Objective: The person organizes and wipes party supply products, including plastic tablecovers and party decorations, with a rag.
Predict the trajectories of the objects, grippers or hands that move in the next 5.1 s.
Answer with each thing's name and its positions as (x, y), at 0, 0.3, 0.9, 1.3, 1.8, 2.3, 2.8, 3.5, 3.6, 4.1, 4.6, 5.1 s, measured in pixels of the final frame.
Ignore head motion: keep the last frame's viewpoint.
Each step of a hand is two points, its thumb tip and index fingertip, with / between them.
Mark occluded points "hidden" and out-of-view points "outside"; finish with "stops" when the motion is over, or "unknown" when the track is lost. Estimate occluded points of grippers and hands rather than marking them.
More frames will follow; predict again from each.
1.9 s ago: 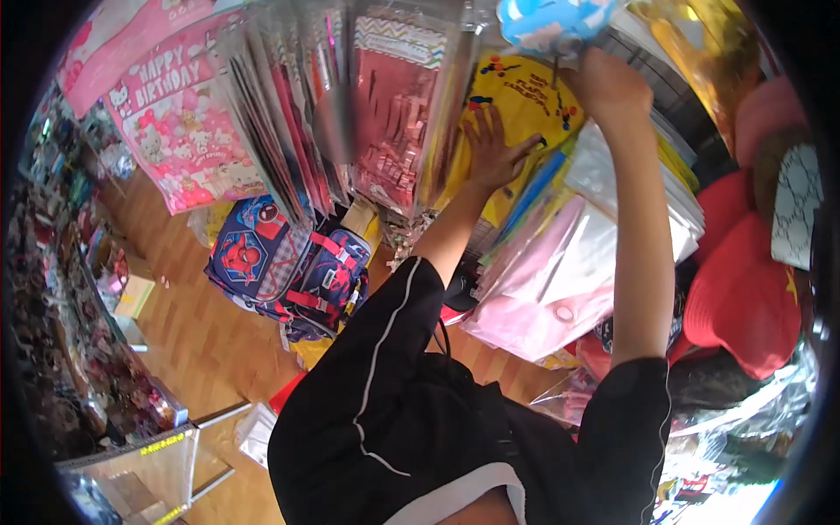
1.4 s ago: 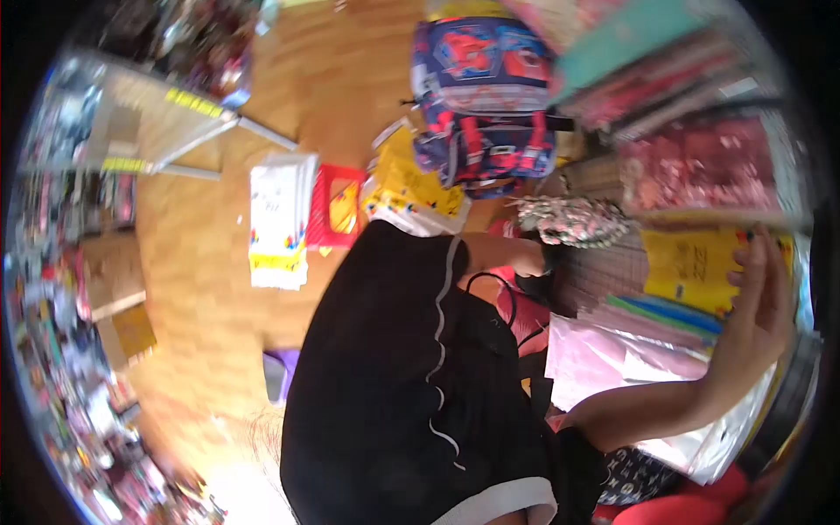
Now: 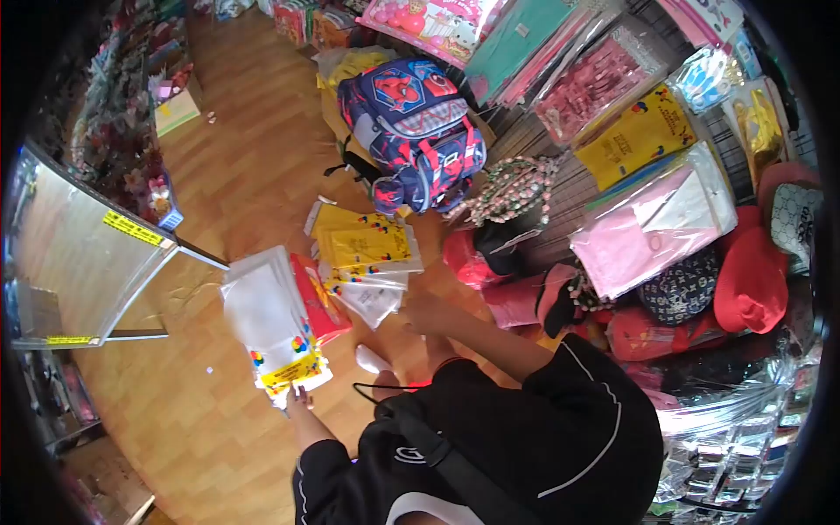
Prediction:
white plastic tablecover pack: (272, 328) (271, 327) (320, 321) (553, 188) (635, 157) (670, 148) (654, 135) (651, 133) (651, 135) (644, 142) (645, 136) (634, 138)
left hand: (285, 383)/(289, 386) (290, 383)/(293, 388) (287, 270)/(294, 275) (556, 157)/(548, 170) (673, 122)/(662, 137) (706, 121)/(687, 112) (669, 115)/(666, 114) (687, 105)/(690, 104) (685, 108)/(694, 106) (662, 144)/(673, 133) (634, 170)/(648, 165) (590, 191)/(599, 181)
right hand: (403, 330)/(400, 318) (407, 343)/(408, 329) (414, 298)/(405, 256) (590, 190)/(609, 158) (676, 174)/(676, 165) (703, 157)/(698, 157) (696, 130)/(702, 128) (705, 132)/(704, 140) (705, 130)/(703, 137) (710, 132)/(715, 134) (703, 158)/(711, 152) (699, 182)/(710, 174)

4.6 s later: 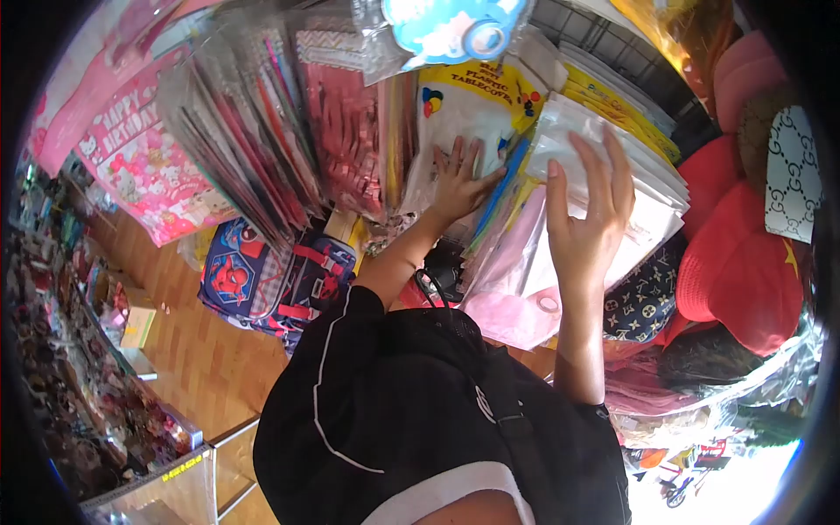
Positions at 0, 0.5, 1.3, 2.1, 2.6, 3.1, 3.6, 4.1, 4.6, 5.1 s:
bunch of white plastic tablecover packs: (282, 461) (282, 461) (282, 461) (294, 466) (293, 478) (299, 478) outside (253, 468) (386, 341) (464, 297)
left hand: (490, 179)/(504, 165) (456, 236)/(461, 212) (350, 469)/(347, 469) (318, 485)/(315, 491) (310, 493)/(305, 492) (311, 497)/(307, 496) outside outside (252, 349)/(260, 328) (335, 227)/(359, 213)
right hand: (559, 168)/(574, 140) (552, 259)/(574, 235) (299, 419)/(291, 418) (314, 459)/(321, 451) (307, 457)/(311, 456) (306, 453)/(301, 445) (278, 516)/(270, 511) (279, 448)/(263, 431) (454, 351)/(443, 328) (511, 310)/(505, 304)

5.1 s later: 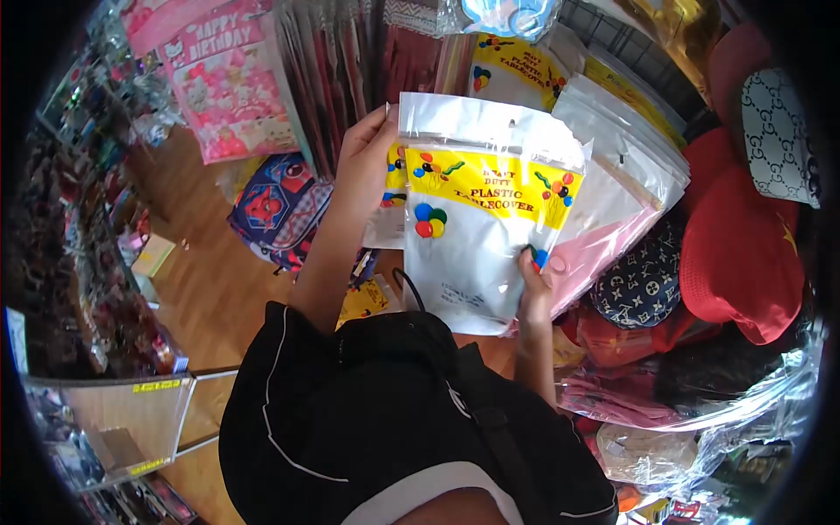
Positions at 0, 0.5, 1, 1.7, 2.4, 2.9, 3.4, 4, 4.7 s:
bunch of white plastic tablecover packs: (483, 217) (444, 164) (431, 159) (423, 160) (451, 147) (476, 126) (489, 110) (487, 114) (500, 107)
left hand: (396, 111)/(414, 111) (376, 86)/(389, 71) (357, 90)/(368, 74) (423, 80)/(425, 52) (515, 57)/(507, 48) (530, 35)/(526, 32) (534, 33)/(538, 33) (521, 151)/(529, 116) (516, 161)/(526, 128)
right hand: (522, 250)/(518, 246) (481, 219)/(505, 197) (469, 206)/(487, 187) (471, 203)/(484, 191) (495, 183)/(509, 177) (519, 170)/(527, 168) (464, 206)/(498, 176) (444, 205)/(472, 172) (433, 261)/(434, 249)

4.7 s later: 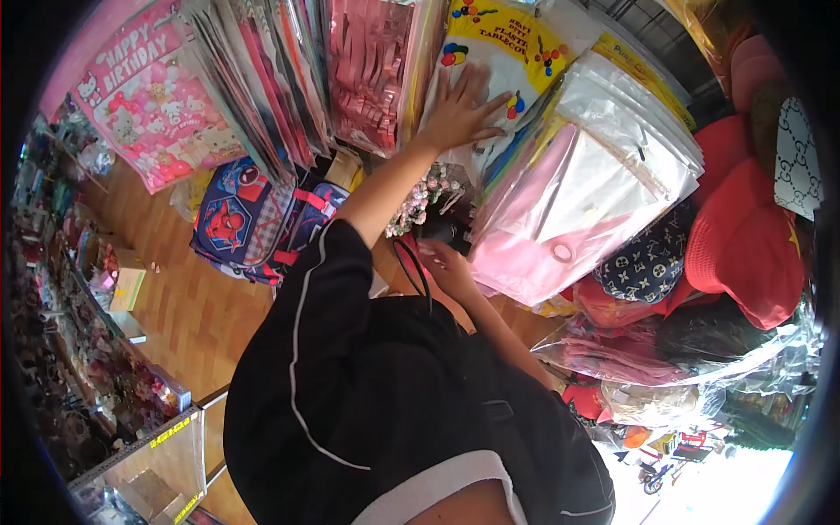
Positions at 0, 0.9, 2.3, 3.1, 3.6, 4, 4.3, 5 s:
bunch of white plastic tablecover packs: hidden (297, 444) (291, 460) (255, 501) (252, 454) (279, 422) (314, 416) (279, 411)
left hand: (504, 136)/(513, 99) (339, 391)/(334, 385) (340, 458)/(335, 461) (278, 521)/(259, 517) (225, 497)/(223, 487) (234, 430)/(226, 407) (241, 446)/(232, 421) (208, 451)/(198, 421)
right hand: (423, 257)/(421, 242) (421, 340)/(418, 337) (313, 459)/(312, 463) (228, 477)/(225, 470) (271, 429)/(250, 404) (365, 426)/(339, 414) (353, 377)/(336, 344) (258, 391)/(247, 366)

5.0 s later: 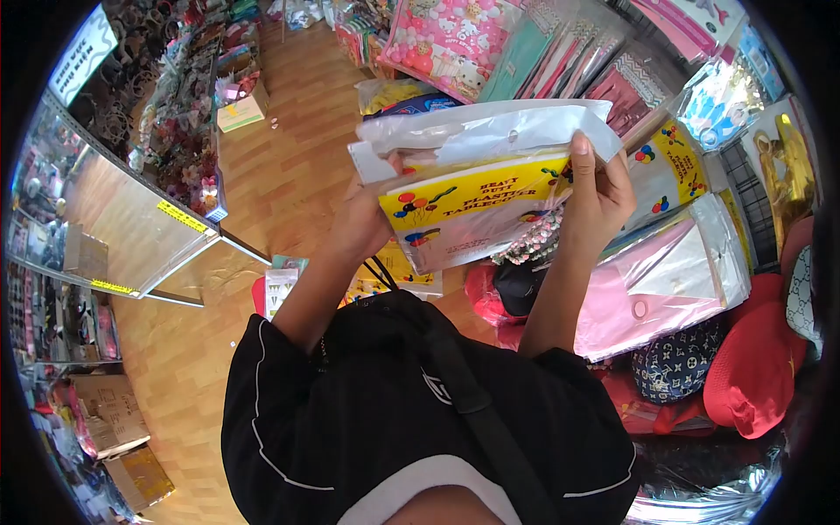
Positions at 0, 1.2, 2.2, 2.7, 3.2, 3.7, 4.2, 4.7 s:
bunch of white plastic tablecover packs: (479, 199) (556, 207) (650, 188) (650, 189) (655, 178) (647, 187) (654, 193) (648, 188)
left hand: (376, 165)/(399, 144) (615, 136)/(610, 128) (705, 148)/(705, 143) (702, 151)/(707, 145) (664, 213)/(678, 203) (596, 241)/(617, 228) (608, 241)/(623, 230) (416, 228)/(419, 221)
right hand: (575, 141)/(582, 130) (649, 214)/(675, 206) (716, 201)/(722, 198) (699, 196)/(705, 192) (696, 196)/(700, 192) (694, 196)/(698, 193) (694, 197)/(698, 194) (706, 212)/(710, 218)

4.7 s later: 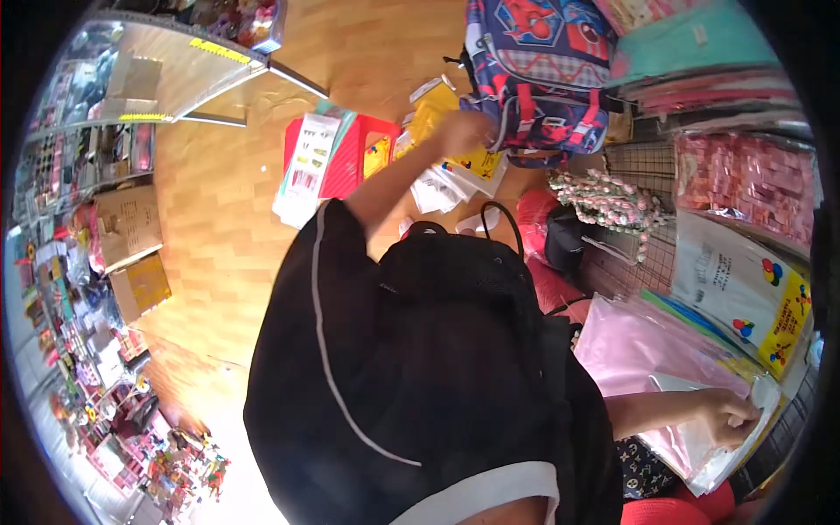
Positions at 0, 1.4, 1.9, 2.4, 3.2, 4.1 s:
teal fringe curtain pack: (335, 138) (232, 181) (479, 189) (719, 240) (683, 248) (773, 315)
fringe curtain pack with white label: (307, 168) (260, 176) (444, 151) (617, 165) (580, 45) hidden
left hand: (484, 139)/(491, 132) (230, 188)/(228, 182) (399, 143)/(436, 124) (657, 138)/(699, 165) (630, 24)/(643, 32) (653, 209)/(678, 182)
right hand: (760, 411)/(757, 413) (367, 164)/(369, 153) (511, 160)/(492, 144) (746, 280)/(738, 262) (737, 275)/(731, 262) unknown

